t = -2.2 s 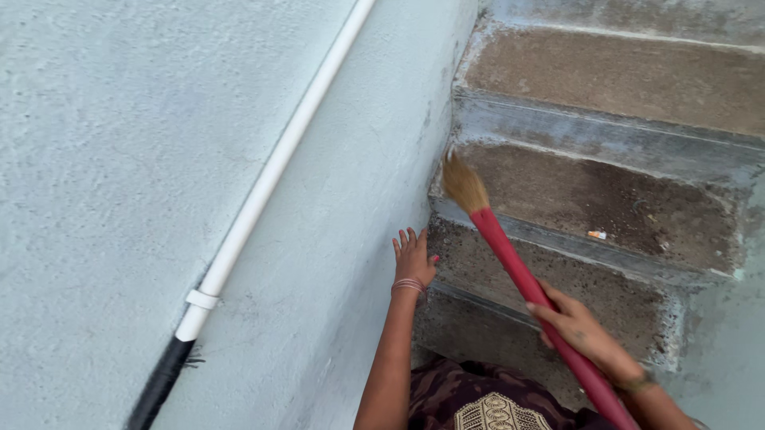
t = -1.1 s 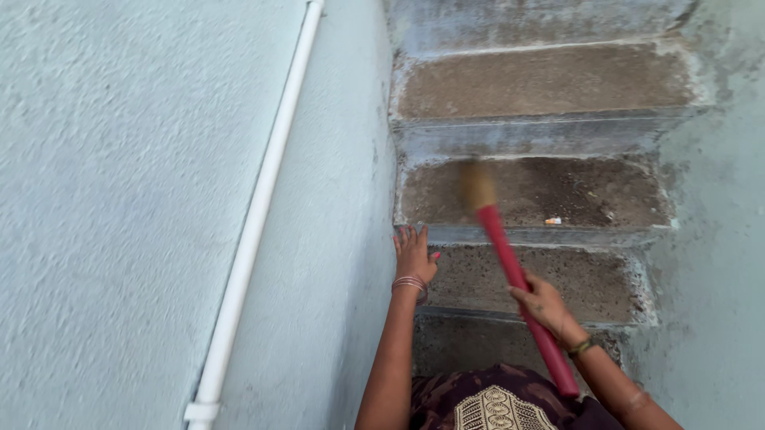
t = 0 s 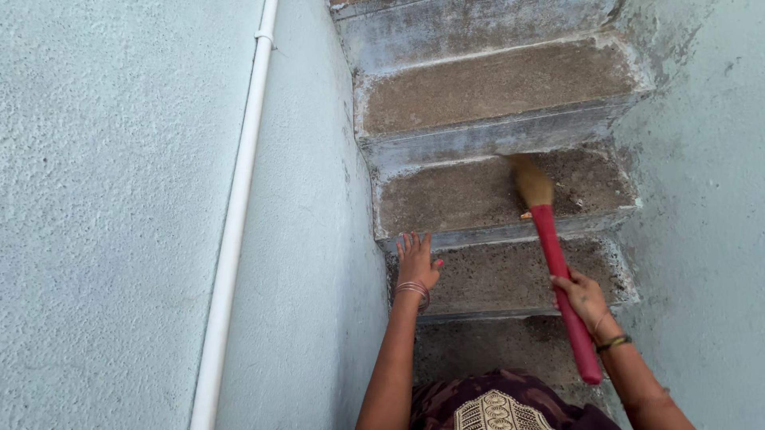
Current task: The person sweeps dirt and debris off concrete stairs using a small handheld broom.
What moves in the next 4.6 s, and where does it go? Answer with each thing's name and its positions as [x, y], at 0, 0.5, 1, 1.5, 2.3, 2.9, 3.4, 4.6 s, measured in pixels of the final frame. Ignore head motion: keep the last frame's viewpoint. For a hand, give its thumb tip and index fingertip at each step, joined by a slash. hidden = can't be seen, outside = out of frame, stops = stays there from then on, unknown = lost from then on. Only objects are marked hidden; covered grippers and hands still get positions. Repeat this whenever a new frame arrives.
small grass broom with red handle: [556, 263] [536, 281] [532, 302] [529, 312] [534, 309] [542, 258] [597, 335] [650, 308]
left hand: [439, 262]/[427, 232] [445, 263]/[433, 233] [450, 264]/[440, 233] [456, 264]/[444, 232] [448, 267]/[437, 236] [454, 268]/[442, 236] [457, 271]/[446, 240] [458, 269]/[450, 236]
right hand: [550, 279]/[554, 270] [537, 306]/[547, 289] [537, 334]/[547, 314] [542, 356]/[551, 325] [536, 331]/[543, 313] [535, 272]/[535, 272] [599, 372]/[602, 365] [639, 344]/[658, 329]

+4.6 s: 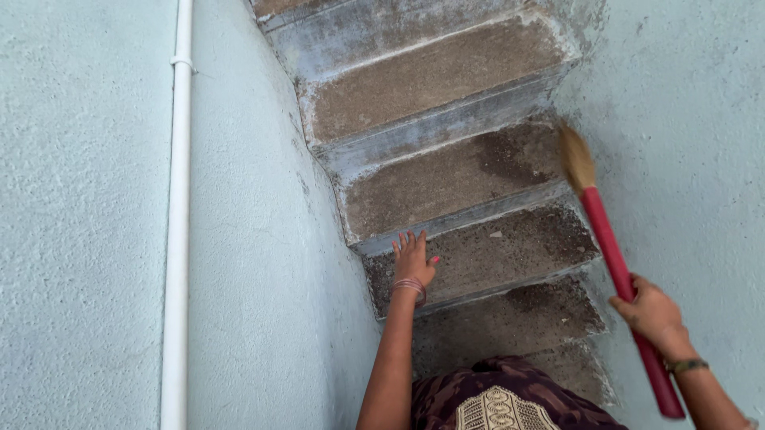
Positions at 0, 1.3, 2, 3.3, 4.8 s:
small grass broom with red handle: [617, 265] [606, 226] [576, 234] [597, 276] [613, 254]
left hand: [433, 260]/[420, 229] [438, 267]/[425, 238] [445, 263]/[431, 233] [456, 261]/[444, 230] [457, 259]/[447, 228]
right hand: [612, 301]/[627, 284] [610, 266]/[620, 231] [592, 275]/[595, 240] [599, 318]/[612, 280] [627, 300]/[630, 263]

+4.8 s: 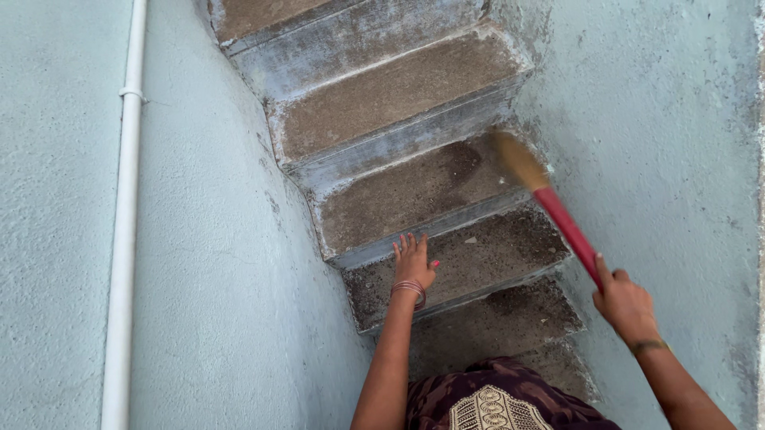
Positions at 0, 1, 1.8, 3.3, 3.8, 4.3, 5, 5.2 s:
small grass broom with red handle: [582, 247] [535, 253] [573, 222] [566, 228] [568, 234] [554, 257] [522, 246] [563, 217]
left hand: [434, 263]/[422, 233] [435, 267]/[421, 237] [423, 270]/[408, 241] [426, 271]/[411, 243] [425, 270]/[412, 241] [425, 271]/[412, 239] [421, 270]/[406, 240] [418, 271]/[402, 242]
right hand: [599, 290]/[599, 254] [566, 284]/[548, 253] [587, 260]/[589, 225] [564, 256]/[573, 226] [564, 270]/[575, 238] [557, 295]/[566, 265] [540, 275]/[543, 243] [560, 253]/[576, 227]

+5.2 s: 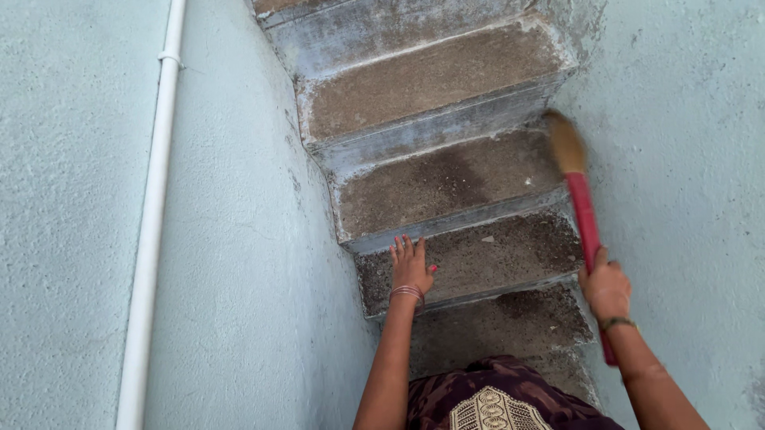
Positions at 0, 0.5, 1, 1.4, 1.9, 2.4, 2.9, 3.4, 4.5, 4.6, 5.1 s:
small grass broom with red handle: [588, 232] [577, 237] [574, 238] [556, 264] [577, 257] [559, 254] [544, 260] [537, 207] [576, 230] [558, 237] [599, 263]
left hand: [432, 267]/[419, 236] [433, 268]/[420, 237] [432, 268]/[420, 237] [431, 268]/[418, 238] [429, 268]/[416, 239] [431, 269]/[417, 239] [436, 272]/[422, 241] [417, 279]/[400, 250] [420, 275]/[405, 246] [421, 275]/[406, 245] [426, 275]/[411, 245]
right hand: [580, 268]/[601, 243] [582, 276]/[595, 248] [575, 278]/[591, 250] [575, 297]/[575, 266] [596, 292]/[598, 262] [568, 290]/[576, 259] [567, 294]/[560, 261] [558, 228]/[545, 203] [583, 264]/[592, 235] [568, 273]/[573, 242] [604, 300]/[616, 271]

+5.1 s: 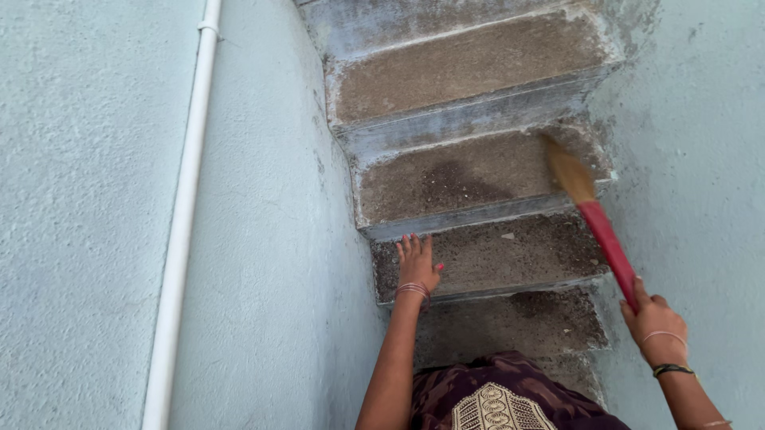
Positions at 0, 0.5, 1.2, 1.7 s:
small grass broom with red handle: [619, 265] [590, 285] [628, 259] [610, 236]
left hand: [440, 265]/[427, 234] [450, 264]/[439, 232] [453, 264]/[443, 233] [444, 266]/[433, 235]
right hand: [621, 303]/[636, 274] [605, 337]/[614, 309] [618, 299]/[641, 273] [597, 271]/[623, 243]

